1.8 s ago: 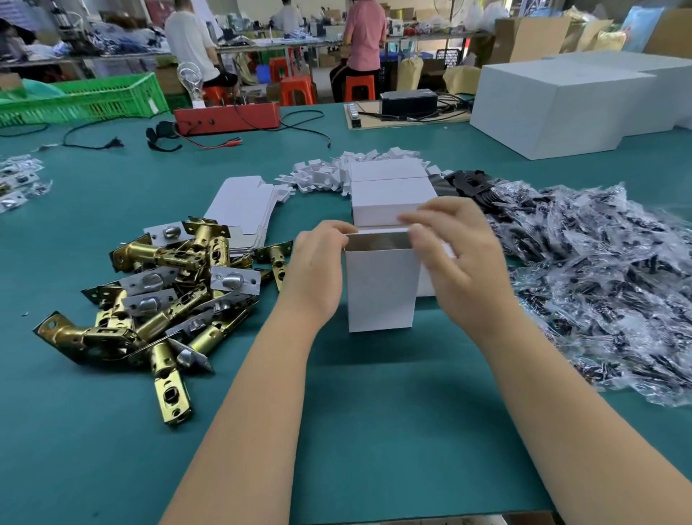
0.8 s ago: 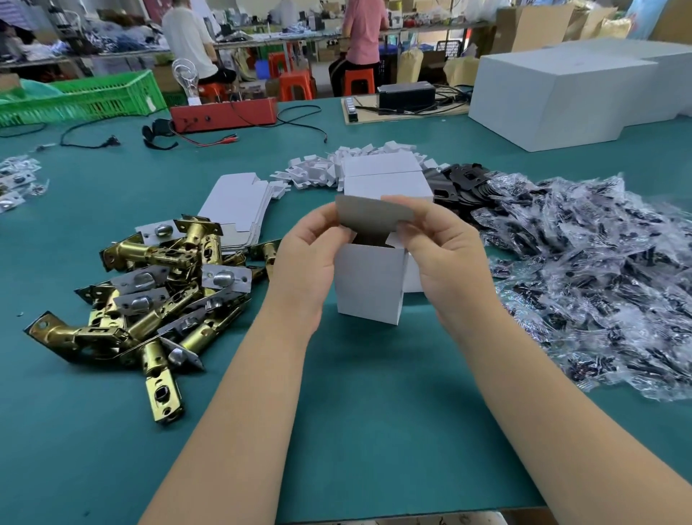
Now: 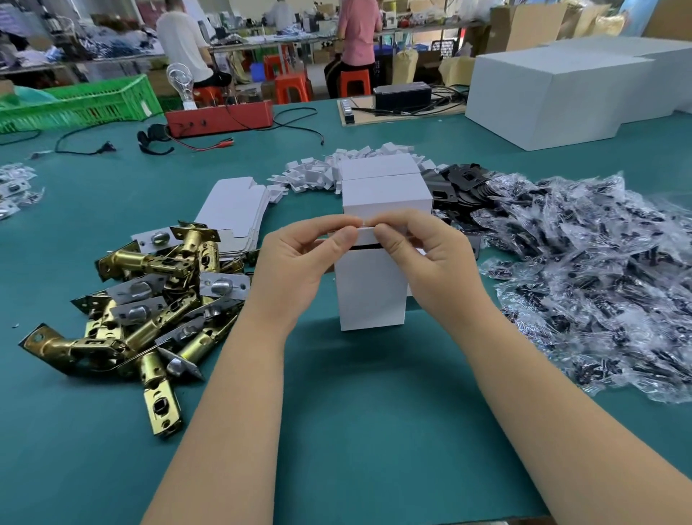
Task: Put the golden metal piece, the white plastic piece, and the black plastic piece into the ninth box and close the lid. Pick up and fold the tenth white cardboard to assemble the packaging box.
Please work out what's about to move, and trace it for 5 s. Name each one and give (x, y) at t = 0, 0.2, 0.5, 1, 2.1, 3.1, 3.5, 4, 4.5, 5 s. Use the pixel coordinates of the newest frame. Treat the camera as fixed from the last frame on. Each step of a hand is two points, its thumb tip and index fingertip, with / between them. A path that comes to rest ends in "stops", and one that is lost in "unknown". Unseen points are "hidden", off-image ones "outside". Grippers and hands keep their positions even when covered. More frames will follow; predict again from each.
white cardboard box: (371, 281) (370, 283) (371, 283) (370, 283) (364, 291) (379, 217) (401, 141) (381, 166) (375, 165) (377, 158)
left hand: (355, 231)/(363, 221) (353, 235)/(362, 224) (359, 247)/(359, 231) (346, 243)/(360, 228) (338, 262)/(350, 241) (337, 209)/(335, 197) (318, 210)/(336, 213) (309, 210)/(327, 209) (317, 217)/(330, 219) (332, 240)/(335, 243)
right hand: (377, 228)/(365, 220) (381, 235)/(366, 224) (378, 244)/(364, 229) (383, 251)/(365, 229) (365, 254)/(352, 237) (352, 250)/(367, 197) (394, 168)/(366, 105) (332, 148)/(367, 134) (333, 137)/(383, 130) (381, 253)/(379, 231)

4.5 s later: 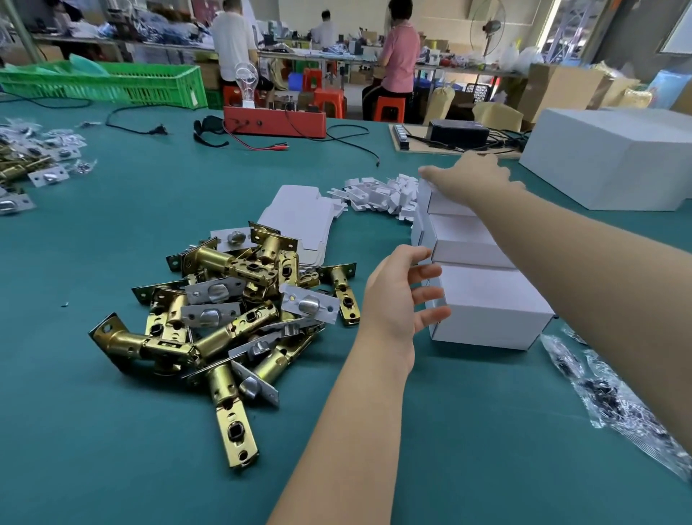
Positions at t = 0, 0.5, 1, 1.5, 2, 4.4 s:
white cardboard box: (454, 199) (469, 195) stops
white cardboard box: (296, 215) (296, 215) (296, 215) (296, 215) (313, 200) (491, 364)
left hand: (424, 249)/(437, 254) (421, 273)/(426, 277) (418, 303)/(431, 300) (383, 224)/(376, 219) (309, 237)/(311, 227) (549, 331)/(559, 336)
right hand: (422, 165)/(468, 166) (490, 300)/(495, 277) (464, 317)/(461, 314) (461, 319)/(445, 316) (452, 319)/(435, 316) (529, 295)/(524, 304)

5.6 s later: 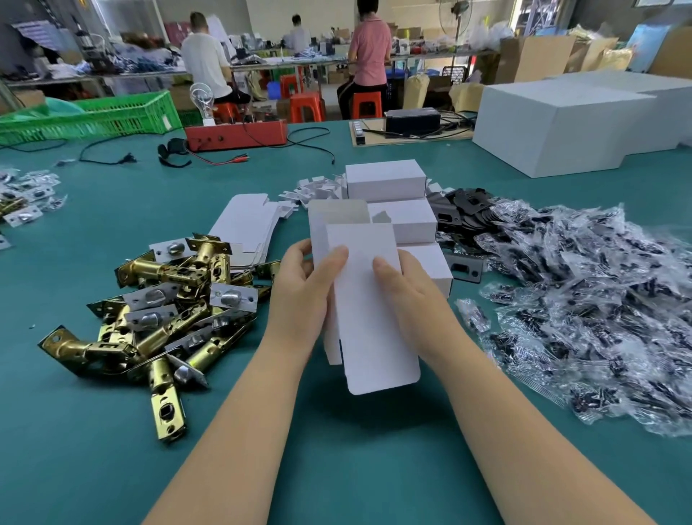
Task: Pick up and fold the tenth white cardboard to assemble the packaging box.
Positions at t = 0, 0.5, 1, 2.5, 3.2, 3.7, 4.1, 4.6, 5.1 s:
white cardboard box: (363, 298) (370, 305) (366, 324) (360, 247) (381, 252) (377, 249) (375, 252) (369, 255) (370, 260)
left hand: (340, 245)/(335, 238) (337, 252)/(352, 234) (338, 248)/(335, 279) (299, 241)/(268, 203) (313, 238)/(319, 214) (300, 229)/(310, 206) (298, 240)/(308, 217) (273, 228)/(313, 210) (293, 242)/(325, 242)
right hand: (373, 257)/(364, 256) (382, 250)/(384, 221) (363, 271)/(367, 253) (455, 217)/(398, 216) (411, 257)/(403, 236) (398, 260)/(398, 231) (386, 264)/(391, 237) (378, 262)/(386, 240) (378, 264)/(383, 248)

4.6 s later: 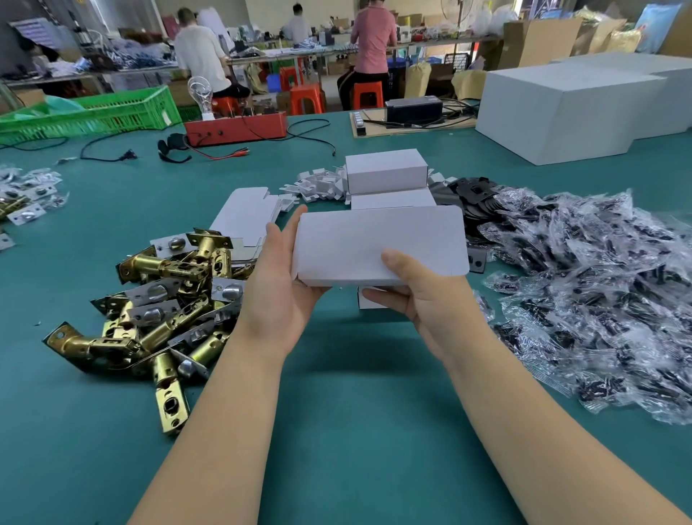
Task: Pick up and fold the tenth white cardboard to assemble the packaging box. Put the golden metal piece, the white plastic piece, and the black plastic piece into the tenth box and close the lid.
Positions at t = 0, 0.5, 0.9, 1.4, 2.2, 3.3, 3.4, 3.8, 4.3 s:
white cardboard box: (370, 247) (371, 252) (382, 244) (344, 242) (360, 262) (392, 286) (394, 288) (389, 299) (387, 301)
left hand: (272, 220)/(313, 202) (293, 235)/(325, 234) (314, 233)/(333, 215) (300, 241)/(306, 247) (311, 271)/(307, 290) (341, 242)/(379, 233) (359, 246)/(390, 235) (357, 264)/(364, 287) (356, 265)/(354, 214)
right hand: (379, 253)/(387, 230) (379, 256)/(384, 239) (392, 248)/(398, 235) (433, 224)/(396, 216) (370, 262)/(395, 219) (432, 241)/(441, 212) (430, 246)/(442, 216) (436, 248)/(407, 224) (421, 246)/(392, 248)

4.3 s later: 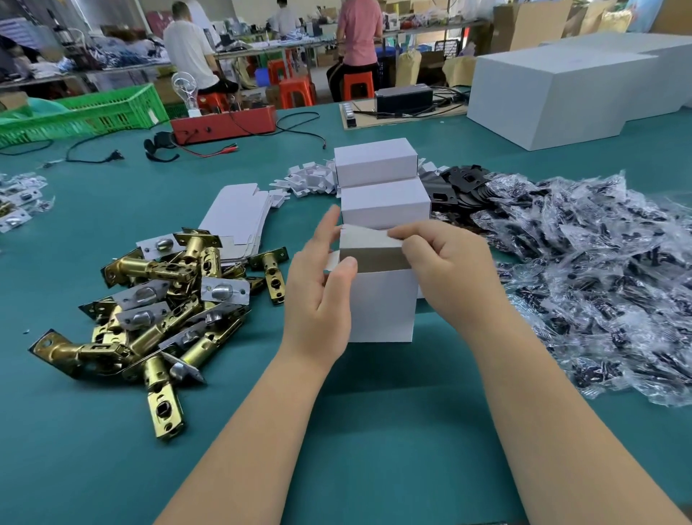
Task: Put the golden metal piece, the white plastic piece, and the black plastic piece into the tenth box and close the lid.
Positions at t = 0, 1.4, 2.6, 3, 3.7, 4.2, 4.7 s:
white cardboard box: (378, 294) (365, 297) (367, 296) (368, 296) (364, 291) (370, 301) (370, 285)
golden metal door latch: (274, 275) (269, 265) (279, 263) (301, 268) (275, 249) (354, 214) (356, 249)
left hand: (345, 259)/(342, 207) (313, 288)/(298, 277) (306, 286)/(301, 267) (300, 259)/(289, 226) (251, 219)/(246, 196) (337, 178)/(335, 150) (355, 240)/(358, 226)
right hand: (412, 237)/(383, 241) (349, 291)/(372, 264) (353, 287)/(373, 262) (354, 287)/(374, 259) (346, 291)/(373, 230) (337, 282)/(381, 211) (352, 278)/(360, 237)

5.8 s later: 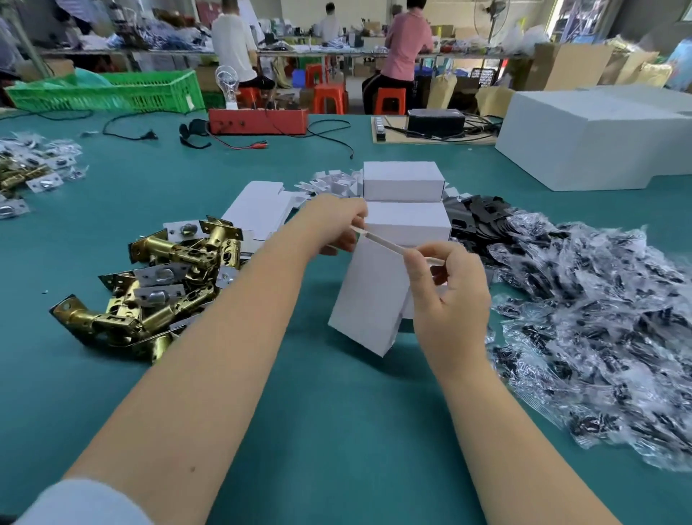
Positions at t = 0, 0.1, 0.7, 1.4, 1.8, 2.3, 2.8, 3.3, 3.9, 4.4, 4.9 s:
white cardboard box: (375, 294) (391, 299) (397, 297) (395, 300) (396, 306) (398, 309) (402, 314) (402, 302) stops
small white plastic piece: hidden hidden hidden (352, 196) (366, 199) hidden hidden hidden hidden hidden hidden
black plastic plate: (481, 275) (481, 275) (481, 275) (481, 275) (481, 275) (481, 275) (481, 275) (475, 286) (492, 225) (409, 232) hidden
left hand: (362, 214)/(364, 225) (353, 206)/(353, 221) (321, 212)/(312, 201) (349, 210)/(349, 199) (405, 209)/(395, 188) (404, 250)/(416, 262) (389, 271)/(399, 282) (394, 239)/(375, 259) (400, 257)/(388, 271) (408, 260)/(388, 257) (417, 275)/(399, 251)
right hand: (412, 248)/(414, 250) (427, 247)/(422, 252) (432, 257)/(421, 251) (432, 253)/(421, 251) (429, 253)/(423, 254) (429, 251)/(424, 254) (500, 269)/(491, 243) (467, 289)/(475, 282) (505, 233)/(509, 207) (432, 220)/(415, 196) (421, 235)/(407, 228)

